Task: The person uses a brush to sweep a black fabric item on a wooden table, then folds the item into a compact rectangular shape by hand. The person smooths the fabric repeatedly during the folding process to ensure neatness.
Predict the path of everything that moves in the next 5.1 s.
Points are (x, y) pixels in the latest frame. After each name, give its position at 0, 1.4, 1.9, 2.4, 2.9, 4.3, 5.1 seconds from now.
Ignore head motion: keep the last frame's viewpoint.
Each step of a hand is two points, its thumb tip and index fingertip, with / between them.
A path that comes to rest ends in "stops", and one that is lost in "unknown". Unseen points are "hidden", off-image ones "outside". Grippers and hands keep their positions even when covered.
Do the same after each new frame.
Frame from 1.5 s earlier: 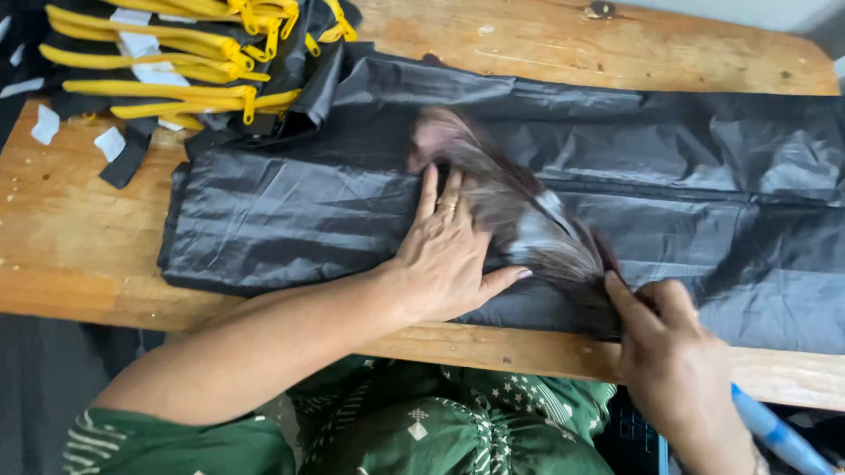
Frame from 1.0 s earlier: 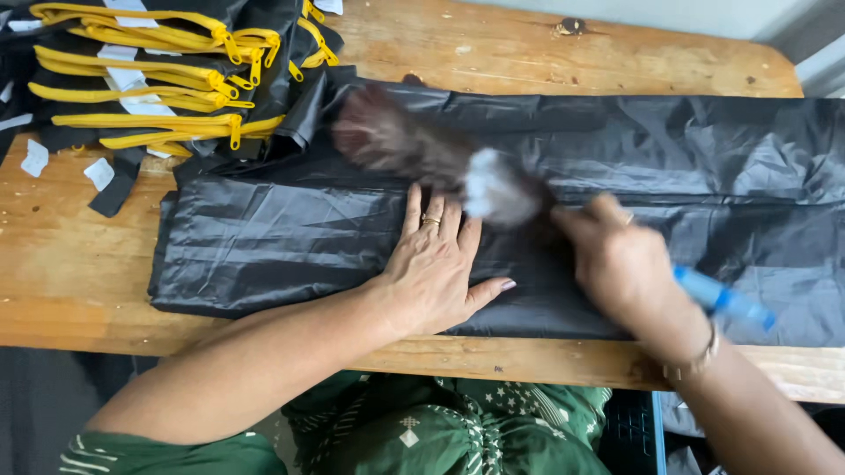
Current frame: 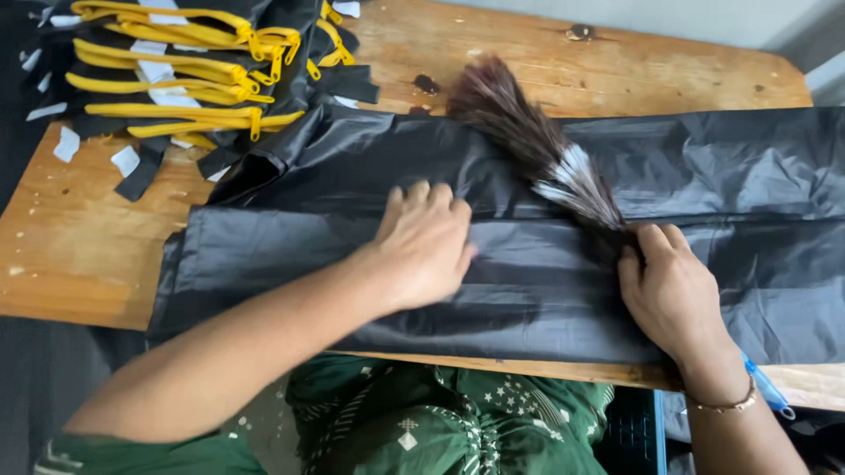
feather duster with blue handle: (578, 187) (525, 198) (514, 174) (487, 221) (565, 219) (662, 213) (641, 194)
black fabric garment: (528, 235) (428, 225) (385, 215) stops
left hand: (476, 246)/(456, 221) (417, 114)/(419, 116) (402, 148)/(402, 80) (475, 224)/(460, 168) (488, 222)/(480, 170) (486, 220)/(477, 171) (428, 147)/(400, 122)
right hand: (632, 255)/(636, 248) (566, 271)/(575, 278) (532, 271)/(530, 258) (529, 297)/(510, 250) (565, 304)/(560, 266) (658, 271)/(668, 250) (632, 264)/(636, 245)

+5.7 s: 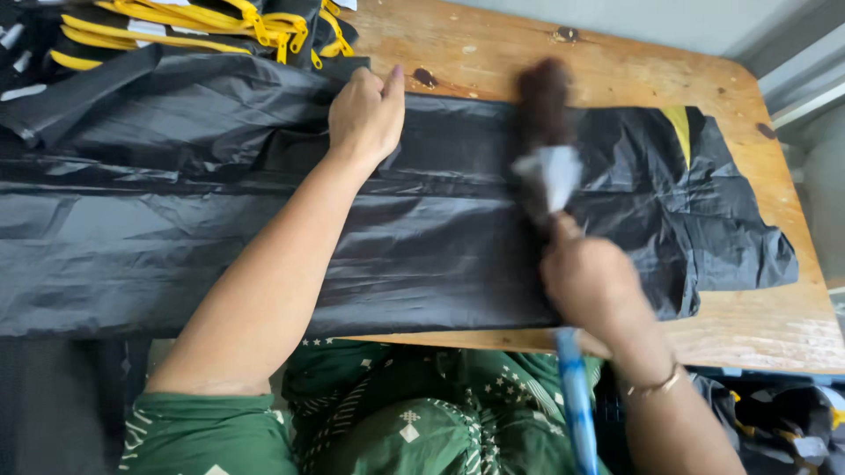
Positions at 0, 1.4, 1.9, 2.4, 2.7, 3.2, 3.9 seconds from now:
feather duster with blue handle: (549, 182) (460, 144) (492, 142) (599, 43) (603, 87) (636, 96) (494, 206)
black fabric garment: (370, 205) (389, 216) (398, 219) (422, 186) (441, 208) (427, 216) (433, 215)
left hand: (397, 66)/(384, 99) (419, 245)/(436, 245) (455, 282)/(474, 284) (492, 285)/(503, 287) (509, 321)/(520, 313) (514, 310)/(521, 284) (512, 346)/(497, 266)
right hand: (554, 252)/(561, 225) (512, 166)/(511, 96) (537, 158)/(544, 146) (617, 90)/(632, 72) (640, 109)/(639, 65) (679, 139)/(673, 94) (568, 240)/(527, 220)

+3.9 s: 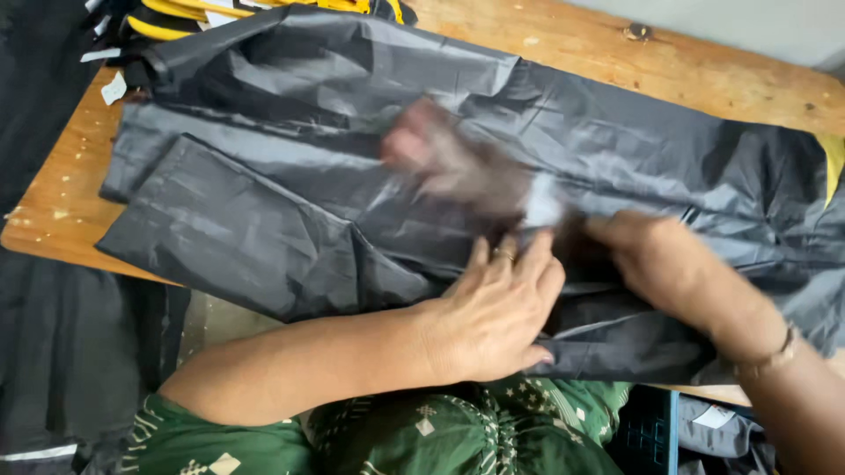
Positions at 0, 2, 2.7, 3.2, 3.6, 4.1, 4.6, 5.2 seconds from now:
feather duster with blue handle: (544, 207) (763, 127) (693, 185) (656, 151) (551, 137) (507, 212) (573, 167) (534, 172)
black fabric garment: (482, 211) (507, 184) (499, 175) stops
left hand: (549, 356)/(543, 271) (533, 185)/(516, 181) (522, 168)/(516, 158) (522, 274)/(490, 201) (511, 263)/(489, 192) (500, 253)/(493, 190) (493, 226)/(470, 187) (454, 221)/(423, 208)
right hand: (621, 252)/(579, 226) (840, 220)/(833, 135) (758, 237)/(734, 202) (688, 219)/(679, 183) (613, 175)/(594, 164) (586, 250)/(555, 217) (634, 219)/(611, 197) (612, 223)/(582, 182)

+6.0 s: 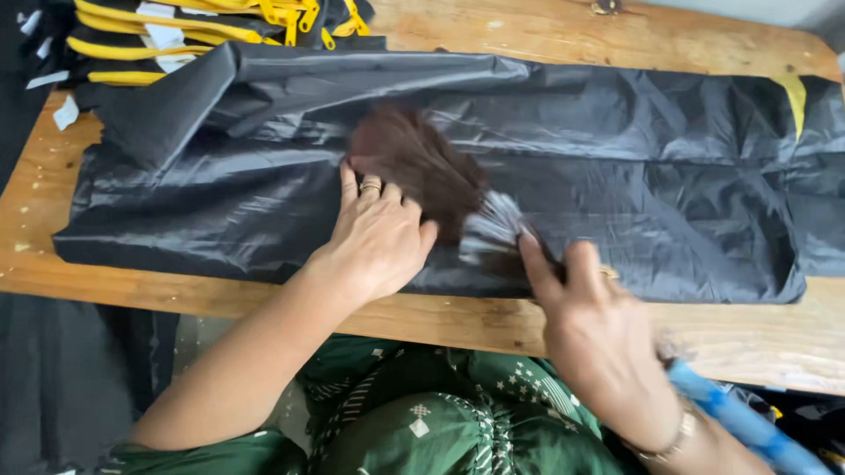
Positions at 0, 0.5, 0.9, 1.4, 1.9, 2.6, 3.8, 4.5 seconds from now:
feather duster with blue handle: (494, 231) (732, 194) (590, 193) (605, 186) (720, 144) outside (520, 28) (520, 28)
black fabric garment: (465, 175) (465, 175) (470, 171) (451, 172) (451, 172) (451, 172) (442, 177) (437, 210)
left hand: (439, 219)/(416, 180) (444, 184)/(423, 158) (459, 157)/(436, 156) (455, 158)/(437, 150) (455, 150)/(443, 110) (489, 172)/(471, 162) (525, 234)/(519, 177) (522, 236)/(496, 209)
right hand: (587, 291)/(542, 229) (753, 262)/(745, 210) (640, 258)/(621, 211) (667, 247)/(642, 207) (747, 220)/(733, 175) (729, 41)/(705, 5) (529, 97)/(519, 80) (570, 206)/(556, 199)

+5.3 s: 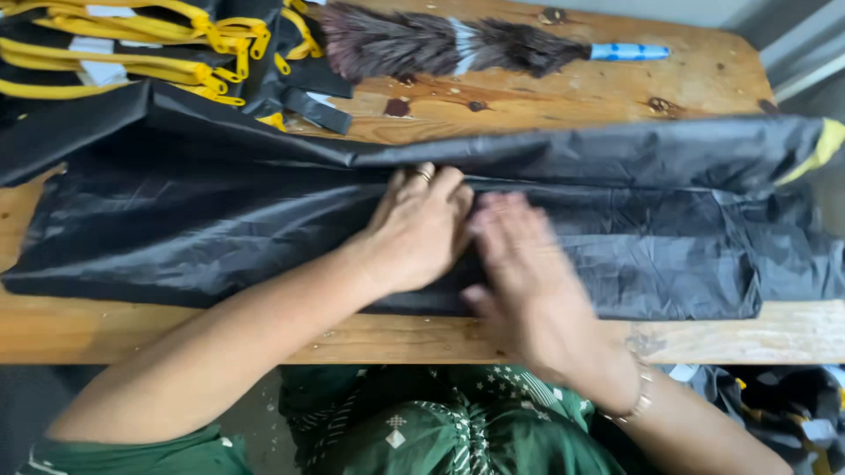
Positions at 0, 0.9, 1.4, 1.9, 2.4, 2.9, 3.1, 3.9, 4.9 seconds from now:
black fabric garment: (429, 218) (438, 179) (434, 180) (428, 191) stops
left hand: (480, 227)/(462, 204) (428, 172)/(417, 168) (428, 173)/(428, 153) (424, 175)/(428, 148) (440, 133)/(440, 101) (441, 135)/(442, 104) (438, 150)/(439, 107) (432, 131)/(419, 91) (434, 132)/(421, 91)
right hand: (478, 284)/(489, 220) (456, 282)/(475, 207) (520, 218)/(545, 155) (568, 148)/(603, 119) (451, 160)/(459, 114) (538, 132)/(580, 90) (443, 153)/(451, 109) (469, 155)/(479, 107) (534, 177)/(539, 157)

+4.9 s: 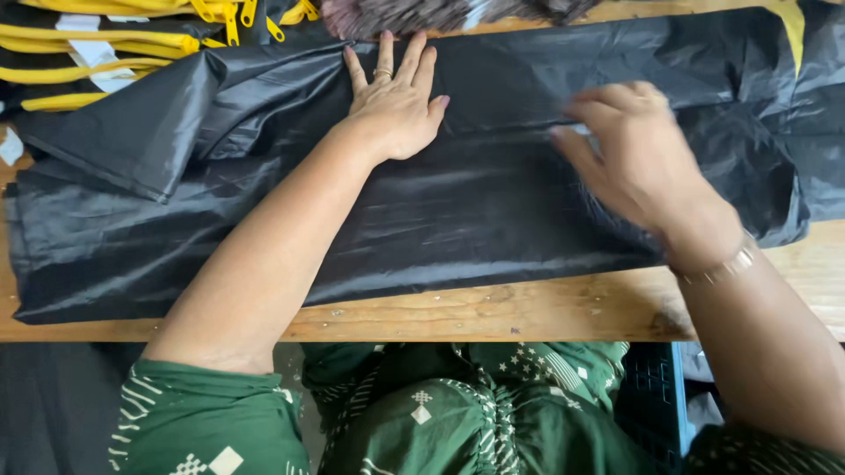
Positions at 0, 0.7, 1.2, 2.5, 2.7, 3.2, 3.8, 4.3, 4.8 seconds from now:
black fabric garment: (436, 161) (452, 175) (448, 169) (422, 177) stops
left hand: (444, 94)/(429, 48) (449, 98)/(436, 52) (501, 136)/(483, 120) (383, 227)/(379, 166) (328, 206)/(319, 152) (471, 253)/(463, 186) (395, 227)/(380, 166) (356, 222)/(336, 165) (477, 167)/(450, 115)
right hand: (553, 138)/(560, 115) (532, 190)/(586, 192) (519, 180)/(567, 166) (481, 267)/(517, 176) (523, 255)/(567, 173) (485, 257)/(500, 185) (559, 235)/(589, 165) (582, 234)/(617, 162) (452, 181)/(447, 122)

